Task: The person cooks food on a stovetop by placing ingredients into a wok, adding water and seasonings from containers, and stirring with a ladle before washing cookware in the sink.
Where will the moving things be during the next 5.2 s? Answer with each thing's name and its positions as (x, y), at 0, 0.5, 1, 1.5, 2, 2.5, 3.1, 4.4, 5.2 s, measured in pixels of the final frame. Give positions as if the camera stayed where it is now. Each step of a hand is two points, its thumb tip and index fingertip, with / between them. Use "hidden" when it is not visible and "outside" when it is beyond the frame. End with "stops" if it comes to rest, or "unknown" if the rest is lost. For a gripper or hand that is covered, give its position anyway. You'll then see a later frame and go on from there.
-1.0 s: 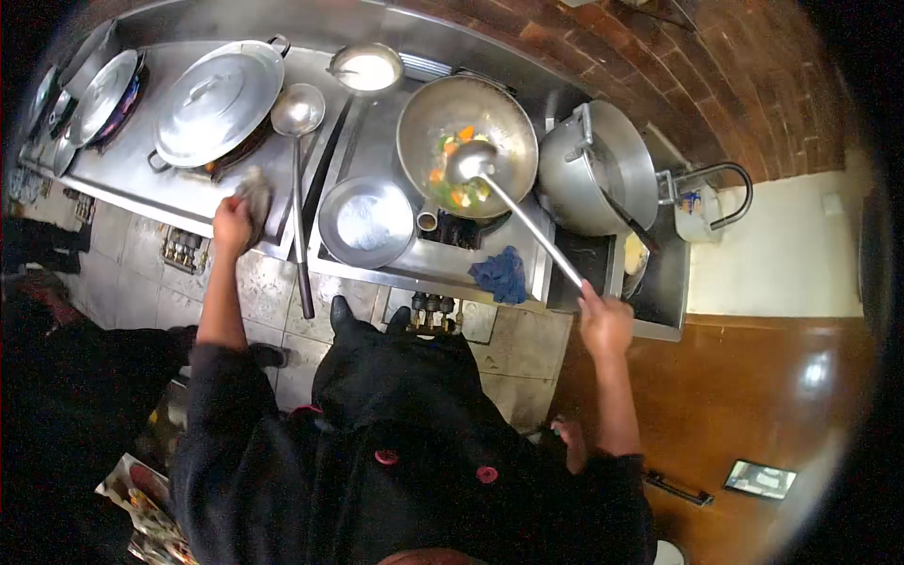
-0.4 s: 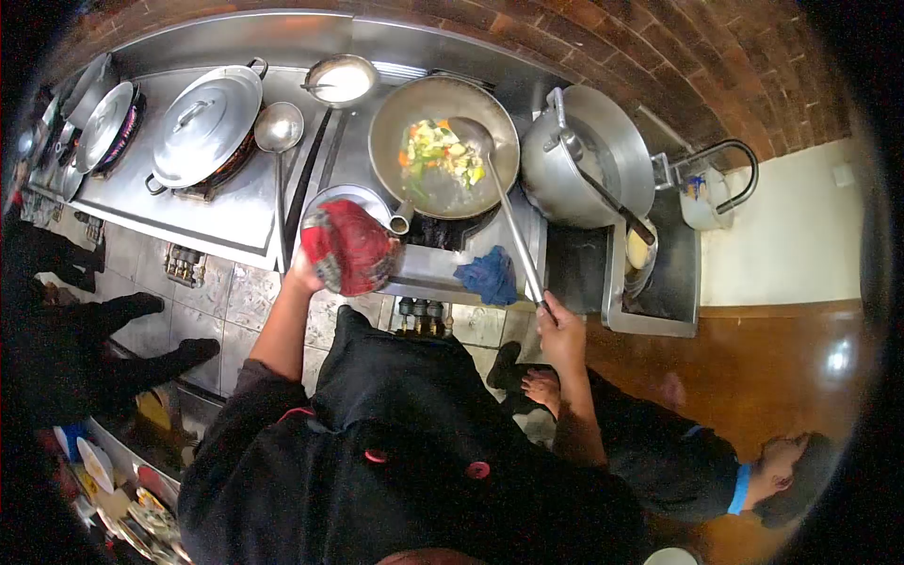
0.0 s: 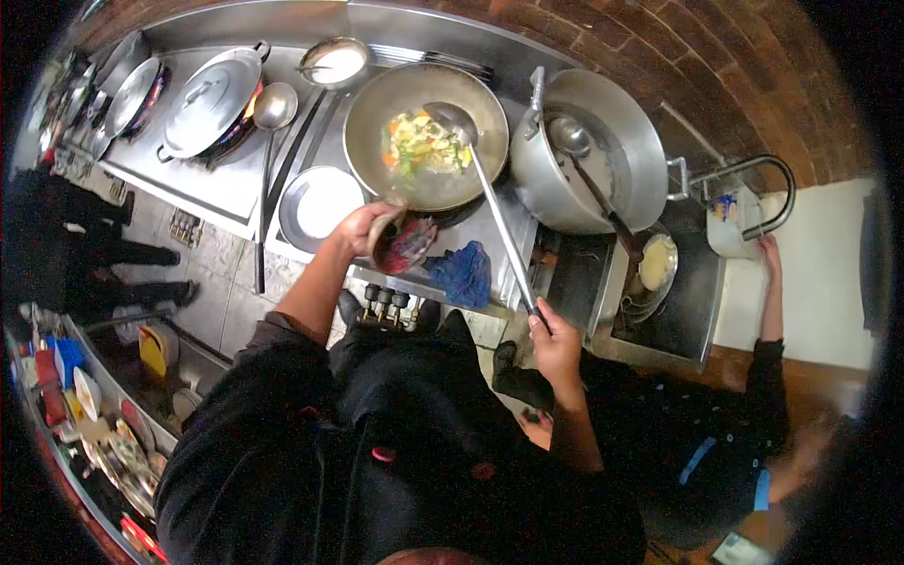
steel wok: (425, 137) (322, 164) (257, 182) (252, 160) (276, 188) (586, 331) (679, 267) (654, 262) (654, 262)
long steel ladle: (492, 201) (496, 187) (440, 212) (395, 246) (417, 277) (630, 416) (670, 292) (658, 290) (658, 290)
red and grey pot-holder cloth: (401, 239) (340, 292) (279, 298) (264, 299) (292, 317) (469, 387) (643, 298) (468, 263) (449, 257)
left hand: (398, 200)/(411, 204) (319, 268)/(329, 254) (264, 287)/(257, 271) (254, 295)/(231, 275) (268, 305)/(273, 285) (505, 374)/(514, 374) (673, 281)/(674, 292) (483, 283)/(458, 252) (307, 243)/(307, 252)
right hand: (532, 317)/(538, 300) (544, 329)/(552, 304) (499, 348)/(504, 325) (449, 361)/(453, 339) (500, 398)/(504, 377) (647, 508)/(655, 496) (681, 360)/(678, 354) (687, 296)/(679, 288) (440, 344)/(433, 341)

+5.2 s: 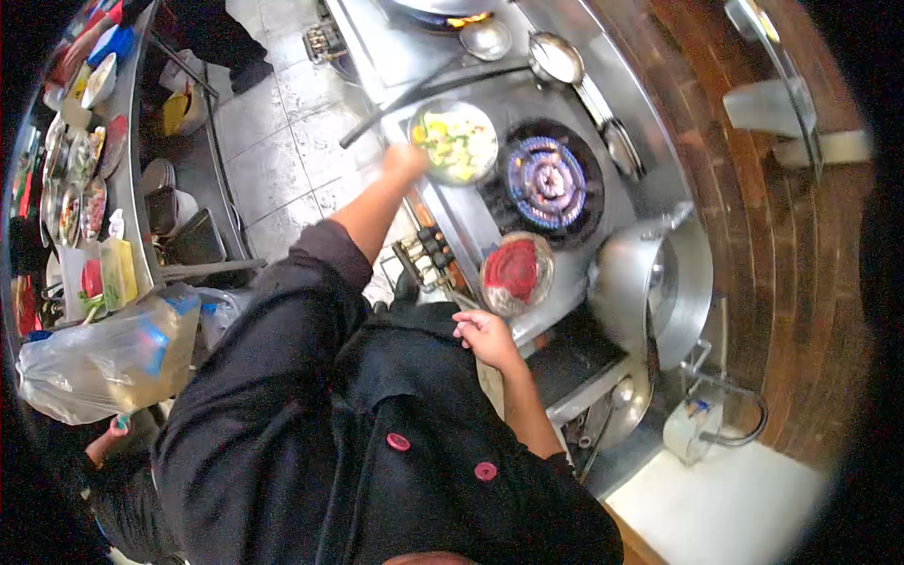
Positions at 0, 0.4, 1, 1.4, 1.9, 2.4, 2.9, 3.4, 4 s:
round metal plate: (453, 141) (455, 143) (255, 105) (186, 95) (91, 137) (45, 209) (55, 210) (76, 88) hidden
left hand: (425, 151)/(414, 157) (411, 149)/(406, 151) (212, 133)/(211, 131) (163, 140)/(162, 139) (85, 174)/(86, 172) (57, 208)/(56, 215) (59, 226)/(56, 234) (82, 102)/(82, 106) (174, 111)/(174, 114)
right hand: (461, 322)/(454, 315) (433, 269)/(429, 267) (210, 131)/(220, 108) (145, 139)/(156, 120) unknown

